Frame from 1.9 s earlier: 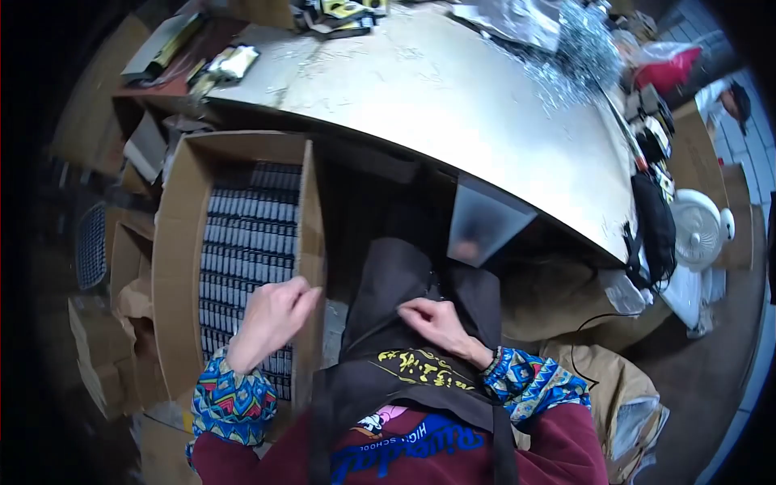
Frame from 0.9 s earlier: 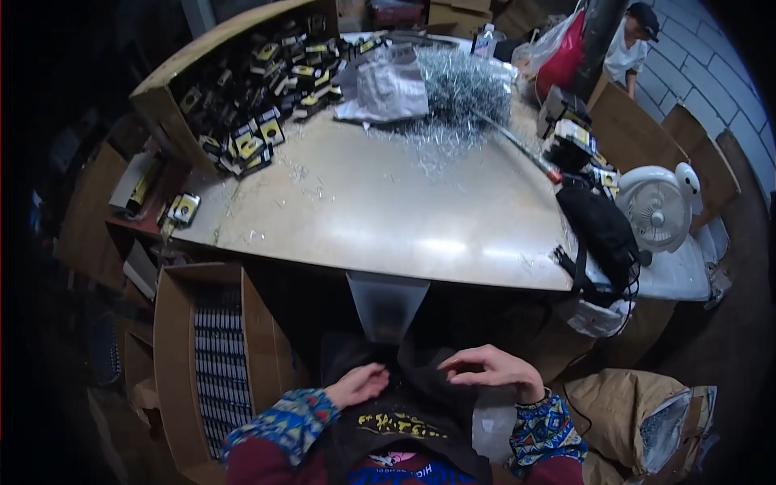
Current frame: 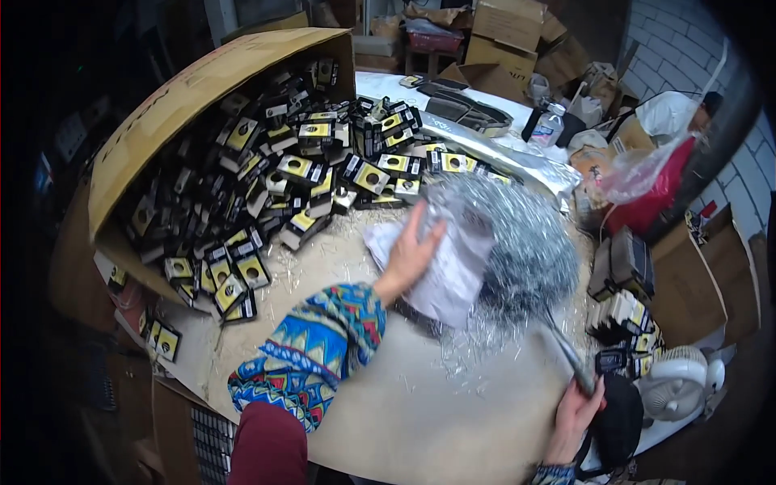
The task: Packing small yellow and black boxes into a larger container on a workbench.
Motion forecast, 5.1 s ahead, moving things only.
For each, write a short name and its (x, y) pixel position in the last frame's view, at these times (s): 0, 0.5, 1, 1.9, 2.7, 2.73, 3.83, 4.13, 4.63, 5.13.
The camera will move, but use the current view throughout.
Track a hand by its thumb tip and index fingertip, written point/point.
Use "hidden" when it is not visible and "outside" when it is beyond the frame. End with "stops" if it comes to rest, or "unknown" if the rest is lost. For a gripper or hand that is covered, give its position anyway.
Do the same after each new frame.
crumpled white printed bag: (439, 261) (426, 305) (390, 357) (363, 376) (346, 439) (346, 439) (346, 439) (440, 454) (423, 460) (477, 204)
metal fork tool with red-tipped handle: (572, 358) (567, 370) (567, 370) (567, 370) (567, 370) (567, 370) (567, 370) (567, 370) (567, 370) (555, 375)
small yellow and black box: hidden (498, 186) (498, 186) (462, 205) (427, 205) (417, 209) (424, 217) stops
left hand: (443, 221)/(419, 201) (421, 119)/(413, 112) (392, 121)/(384, 113) (460, 213)/(467, 198) (332, 333)/(318, 287) (340, 341)/(323, 297) (366, 454)/(345, 436) outside/(451, 456) (412, 450)/(404, 428) (473, 217)/(464, 199)
right hand: (600, 381)/(595, 376) (426, 388)/(430, 380) (388, 348)/(391, 337) (390, 372)/(390, 369) (392, 222)/(410, 214) (385, 224)/(404, 218) (561, 400)/(550, 398) (471, 435)/(500, 414) (466, 432)/(466, 420) (563, 392)/(553, 389)

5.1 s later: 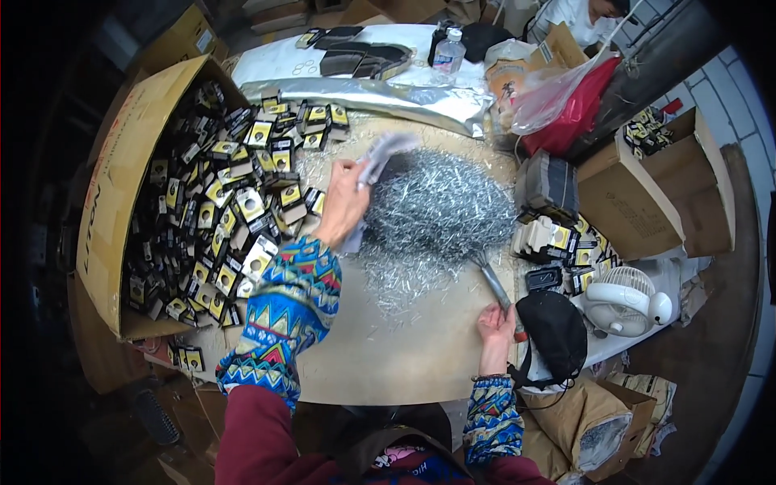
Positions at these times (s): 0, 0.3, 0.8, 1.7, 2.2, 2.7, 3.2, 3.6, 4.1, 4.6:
crumpled white printed bag: (373, 170) (374, 177) (319, 217) (357, 227) (164, 183) (165, 225) (156, 255) (193, 242) (101, 278) (226, 219)
metal fork tool with red-tipped handle: (498, 293) (520, 310) (568, 276) (503, 309) (505, 298) (496, 240) (509, 268) (533, 295) (516, 289) (564, 295)
tangled clump of silver metal pins: (436, 209) (447, 214) (423, 219) (425, 238) (323, 208) (295, 209) (287, 248) (341, 268) (318, 237) (406, 243)
left hand: (370, 184)/(362, 167) (377, 193)/(370, 161) (326, 218)/(314, 200) (364, 222)/(336, 187) (121, 158)/(114, 135) (164, 216)/(160, 193) (152, 245)/(145, 222) (157, 216)/(153, 190) (246, 70)/outside (237, 167)/(233, 140)
right hand: (513, 306)/(503, 304) (532, 309)/(532, 308) (567, 261)/(548, 285) (510, 278)/(503, 294) (543, 249)/(509, 281) (529, 186)/(508, 228) (542, 217)/(525, 251) (553, 254)/(541, 281) (538, 256)/(525, 279) (589, 262)/(570, 291)

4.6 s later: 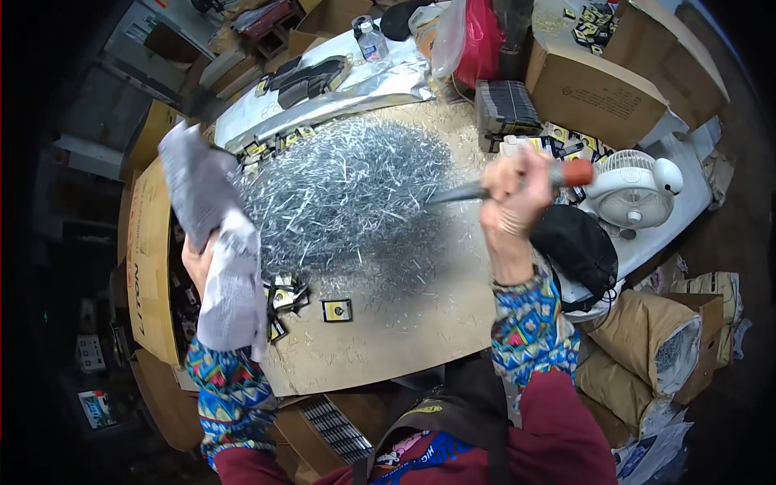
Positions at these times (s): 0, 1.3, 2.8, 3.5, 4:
crumpled white printed bag: (221, 236) (249, 194) (302, 193) stops
metal fork tool with red-tipped handle: (515, 183) (453, 122) (462, 131) stops
tangled clump of silver metal pins: (342, 194) (331, 164) (373, 154) stops
small yellow and black box: (337, 310) (337, 310) (337, 310) (337, 310) (319, 320)
left hand: (216, 197)/(209, 182) (274, 128)/(271, 120) (355, 299)/(337, 286) (323, 299)/(311, 292) (339, 306)/(310, 296)
right hand: (526, 142)/(520, 177) (497, 89)/(490, 117) (373, 262)/(369, 248) (399, 282)/(395, 267) (395, 332)/(383, 320)

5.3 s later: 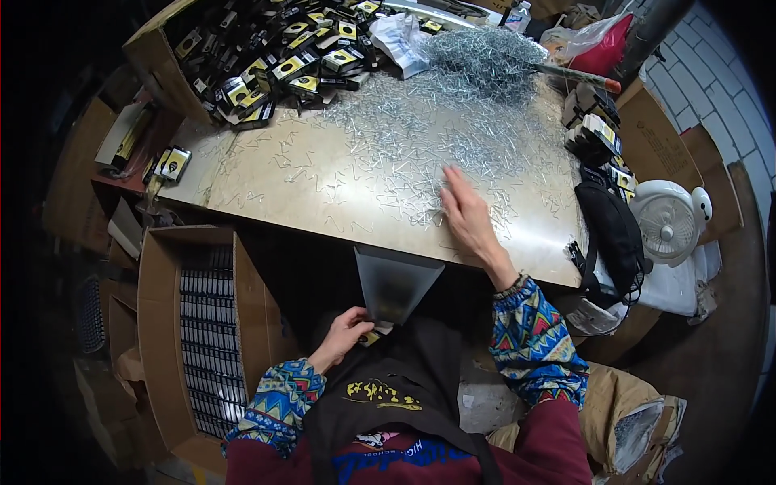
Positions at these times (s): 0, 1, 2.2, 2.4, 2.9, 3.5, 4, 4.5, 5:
small yellow and black box: (373, 333) (381, 345) (366, 322) (369, 315) (366, 311) (224, 168) (178, 169) stops
small yellow and black box: hidden hidden hidden hidden hidden (231, 94) (231, 94) (241, 93) (293, 153)
left hand: (368, 324)/(370, 315) (379, 331)/(381, 323) (387, 331)/(362, 299) (385, 321)/(358, 288) (380, 317)/(359, 288) (250, 180)/(220, 163) (323, 142)/(300, 133) (245, 116)/(228, 91) (298, 166)/(282, 145)
right hand: (436, 194)/(438, 172) (401, 277)/(387, 254) (381, 328)/(378, 310) (385, 321)/(381, 301) (381, 311)/(379, 296) (468, 253)/(474, 228) (438, 209)/(452, 182) (381, 192)/(381, 170) (416, 195)/(415, 173)

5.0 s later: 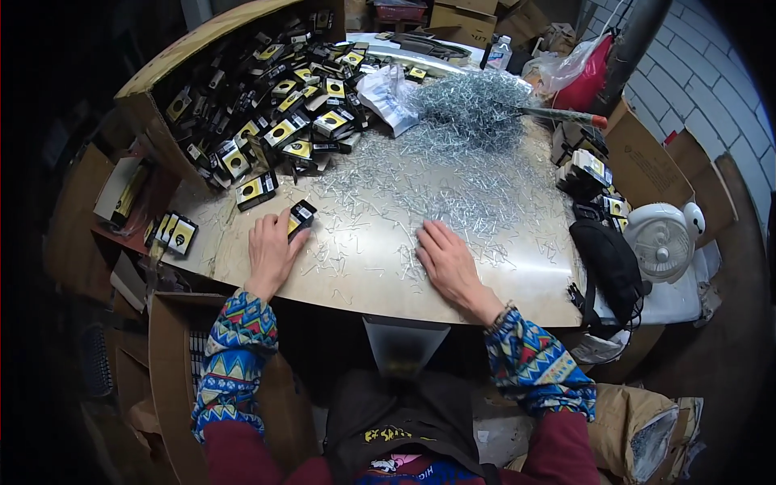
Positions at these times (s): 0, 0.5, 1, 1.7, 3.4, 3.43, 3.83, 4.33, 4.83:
small yellow and black box: (298, 219) (331, 315) (346, 374) (394, 395) (390, 353) stops
left hand: (304, 231)/(287, 210) (322, 299)/(332, 291) (335, 359)/(344, 353) (393, 382)/(394, 374) (409, 363)/(382, 324) (408, 362)/(380, 323) (404, 360)/(379, 328) (403, 359)/(378, 326) (396, 352)/(377, 332)
right hand: (421, 256)/(420, 235) (431, 238)/(430, 224) (434, 251)/(433, 227) (432, 342)/(414, 328) (406, 345)/(406, 329) (407, 345)/(406, 330) (411, 350)/(409, 331) (398, 350)/(397, 334) (395, 351)/(393, 338)

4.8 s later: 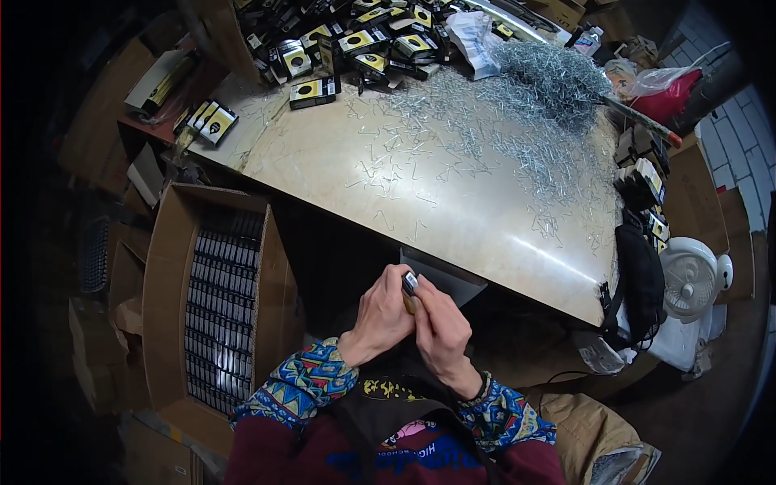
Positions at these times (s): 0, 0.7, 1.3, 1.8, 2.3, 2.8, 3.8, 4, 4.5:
small yellow and black box: (410, 292) (508, 229) (223, 130) stops
small yellow and black box: (313, 91) (313, 91) (313, 91) (316, 114) (336, 237) (355, 306) (407, 339) (395, 339) (397, 308)
left hand: (419, 296)/(406, 269) (447, 264)/(440, 226) (309, 108)/(302, 72) (321, 107)/(319, 107) (328, 214)/(341, 219) (344, 284)/(355, 283) (412, 350)/(399, 317) (400, 350)/(391, 317) (409, 325)/(387, 272)
right hand: (421, 294)/(423, 279) (530, 234)/(534, 216) (406, 153)/(413, 130) (445, 184)/(447, 157) (460, 201)/(460, 180) (467, 213)/(472, 186) (435, 312)/(424, 294) (408, 349)/(399, 331) (427, 307)/(435, 293)

